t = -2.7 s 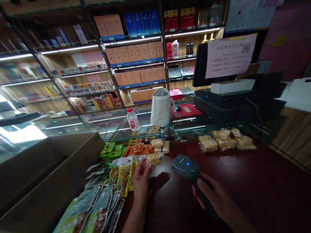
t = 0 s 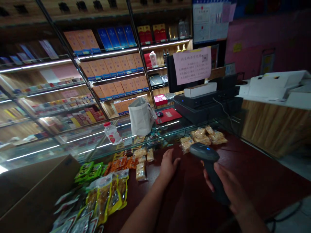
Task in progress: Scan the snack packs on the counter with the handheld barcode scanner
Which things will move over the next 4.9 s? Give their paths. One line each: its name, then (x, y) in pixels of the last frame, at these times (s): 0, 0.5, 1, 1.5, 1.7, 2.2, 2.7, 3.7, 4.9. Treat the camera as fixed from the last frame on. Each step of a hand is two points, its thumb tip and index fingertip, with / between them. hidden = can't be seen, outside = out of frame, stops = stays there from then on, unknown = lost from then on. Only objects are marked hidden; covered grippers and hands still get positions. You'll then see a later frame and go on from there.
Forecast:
dark gray handheld barcode scanner: (207, 160) (219, 161) (200, 164) (176, 180) (172, 183) (172, 184) (175, 183) (183, 180) (198, 179)
clear-wrapped golden snack pack: (188, 145) (188, 146) (160, 163) (147, 171) (147, 171) (148, 172) (150, 173) (156, 173) (151, 168)
left hand: (178, 159)/(174, 149) (186, 152)/(182, 146) (159, 166)/(155, 164) (143, 177)/(139, 172) (143, 178)/(139, 171) (143, 179)/(141, 171) (146, 179)/(141, 171) (156, 177)/(154, 179) (164, 172)/(161, 167)
right hand: (212, 163)/(204, 169) (226, 164)/(213, 167) (206, 166)/(197, 172) (180, 184)/(180, 197) (176, 188)/(177, 200) (175, 188)/(177, 201) (179, 188)/(181, 203) (187, 183)/(186, 199) (205, 180)/(196, 189)

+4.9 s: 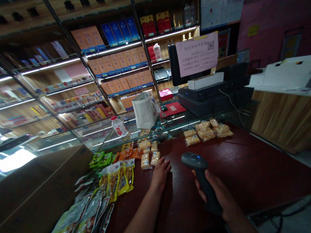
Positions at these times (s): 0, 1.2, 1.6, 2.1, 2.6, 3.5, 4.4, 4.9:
dark gray handheld barcode scanner: (197, 168) (225, 154) (224, 154) (209, 160) (185, 188) (179, 193) (186, 173) (192, 157)
clear-wrapped golden snack pack: (192, 140) (192, 138) (188, 141) (164, 170) (153, 176) (153, 176) (142, 156) (143, 155)
left hand: (166, 161)/(164, 157) (189, 145)/(182, 137) (187, 147)/(181, 143) (162, 176)/(155, 171) (151, 182)/(146, 170) (149, 181)/(146, 168) (141, 147)/(139, 148) (142, 142)/(140, 141)
right hand: (204, 169)/(195, 177) (232, 156)/(218, 158) (231, 156)/(217, 159) (215, 162)/(205, 166) (191, 194)/(188, 207) (182, 203)/(184, 216) (193, 179)/(189, 192) (198, 159)/(193, 169)

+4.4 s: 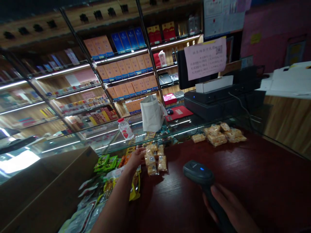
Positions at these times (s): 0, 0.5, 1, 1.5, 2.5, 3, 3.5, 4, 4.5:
dark gray handheld barcode scanner: (202, 179) (206, 162) (235, 154) (237, 158) (195, 176) (191, 176) (199, 170) (209, 169) (253, 158)
clear-wrapped golden snack pack: (198, 138) (198, 138) (199, 134) (197, 153) (160, 163) (160, 163) (155, 150) (160, 155) (161, 153)
left hand: (148, 150)/(146, 151) (149, 144)/(147, 144) (196, 139)/(195, 134) (194, 161)/(191, 152) (156, 168)/(152, 162) (155, 167)/(152, 162) (153, 143)/(155, 145) (156, 148)/(157, 148) (200, 138)/(200, 136)
right hand: (212, 186)/(206, 202) (214, 164)/(208, 175) (244, 154)/(227, 159) (246, 160)/(229, 166) (202, 182)/(200, 197) (196, 182)/(197, 198) (205, 175)/(203, 190) (216, 175)/(213, 189) (265, 163)/(245, 166)

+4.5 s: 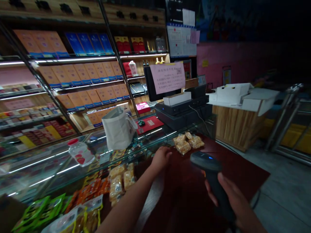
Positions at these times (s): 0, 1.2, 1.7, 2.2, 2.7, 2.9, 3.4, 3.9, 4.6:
dark gray handheld barcode scanner: (208, 169) (180, 195) (169, 210) (172, 203) (188, 188) (192, 184) (196, 179) (212, 175) (195, 180)
clear-wrapped golden snack pack: (183, 147) (143, 189) (136, 192) (139, 186) (144, 167) (145, 170) (144, 168) stops
clear-wrapped golden snack pack: hidden (184, 148) (184, 148) (184, 148) (184, 148) (184, 148) (184, 148) (184, 147) (161, 175)
left hand: (170, 153)/(170, 151) (139, 195)/(133, 187) (130, 199)/(126, 191) (133, 189)/(130, 181) (144, 162)/(144, 164) (144, 164)/(145, 164) (143, 166)/(146, 166) (182, 152)/(177, 147) (159, 182)/(151, 178)
right hand: (215, 172)/(204, 177) (186, 199)/(186, 217) (174, 217)/outside (178, 208)/(180, 224) (194, 195)/(191, 208) (200, 191)/(196, 203) (204, 183)/(200, 196) (221, 180)/(212, 192) (203, 184)/(196, 196)

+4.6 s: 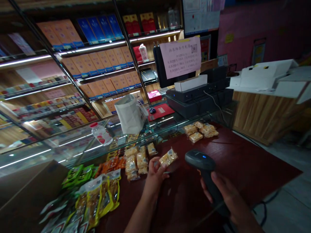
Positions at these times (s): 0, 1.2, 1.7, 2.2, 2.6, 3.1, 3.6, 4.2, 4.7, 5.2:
dark gray handheld barcode scanner: (203, 166) (185, 176) (187, 175) (192, 172) (195, 174) (197, 174) (200, 173) (224, 166) (245, 165) (227, 182)
clear-wrapped golden snack pack: (168, 158) (153, 162) (154, 161) (153, 153) (151, 148) (151, 150) (150, 147) stops
clear-wrapped golden snack pack: (190, 129) (190, 129) (190, 129) (190, 129) (190, 129) (190, 129) (190, 129) (198, 125) (196, 128) (174, 156)
left hand: (166, 164)/(159, 159) (146, 167)/(143, 161) (146, 165)/(144, 158) (148, 151)/(147, 148) (150, 140)/(146, 144) (149, 144)/(148, 145) (167, 148)/(168, 144) (199, 129)/(199, 120) (196, 131)/(193, 125) (173, 167)/(167, 155)
right hand: (211, 171)/(202, 180) (190, 181)/(189, 196) (193, 179)/(193, 196) (198, 176)/(195, 193) (203, 179)/(196, 189) (205, 180)/(199, 192) (210, 177)/(202, 191) (234, 174)/(221, 180) (255, 172)/(236, 171) (238, 191)/(224, 200)

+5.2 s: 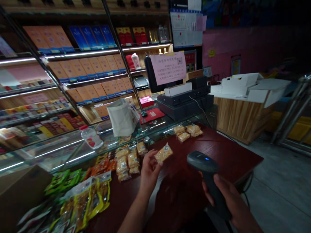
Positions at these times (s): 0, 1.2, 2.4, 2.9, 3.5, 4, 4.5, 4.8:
dark gray handheld barcode scanner: (205, 168) (191, 202) (210, 155) (211, 152) (208, 156) (195, 173) (190, 177) (192, 177)
clear-wrapped golden snack pack: (164, 153) (149, 177) (145, 160) stops
clear-wrapped golden snack pack: (184, 137) (184, 137) (184, 137) (182, 136) (166, 161) (155, 163) stops
left hand: (162, 162)/(157, 152) (149, 181)/(142, 181) (174, 152)/(172, 148) (182, 141)/(177, 138) (163, 163)/(157, 161) (150, 169)/(147, 161) stops
right hand: (212, 174)/(204, 184) (197, 210)/(195, 227) (216, 155)/(206, 161) (216, 153)/(205, 158) (214, 157)/(205, 165) (202, 177)/(199, 189) (197, 183)/(193, 190) (200, 182)/(196, 192)

